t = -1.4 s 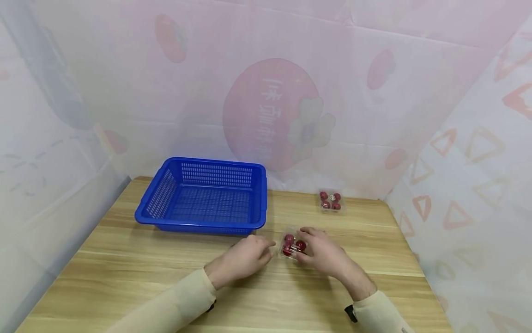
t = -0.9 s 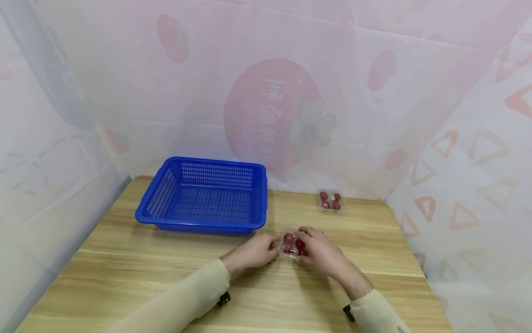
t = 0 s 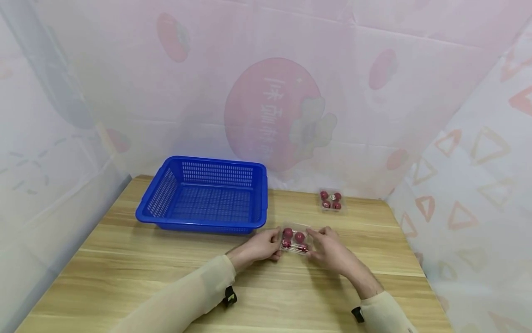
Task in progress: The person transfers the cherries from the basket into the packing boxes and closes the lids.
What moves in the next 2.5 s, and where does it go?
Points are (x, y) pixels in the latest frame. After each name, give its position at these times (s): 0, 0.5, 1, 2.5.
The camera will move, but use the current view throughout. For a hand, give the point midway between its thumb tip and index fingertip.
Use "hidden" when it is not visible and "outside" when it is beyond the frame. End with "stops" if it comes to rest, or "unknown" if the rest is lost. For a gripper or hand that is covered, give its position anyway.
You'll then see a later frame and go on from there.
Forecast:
clear plastic box of cherries: (294, 240) (293, 238) (292, 237) (308, 233)

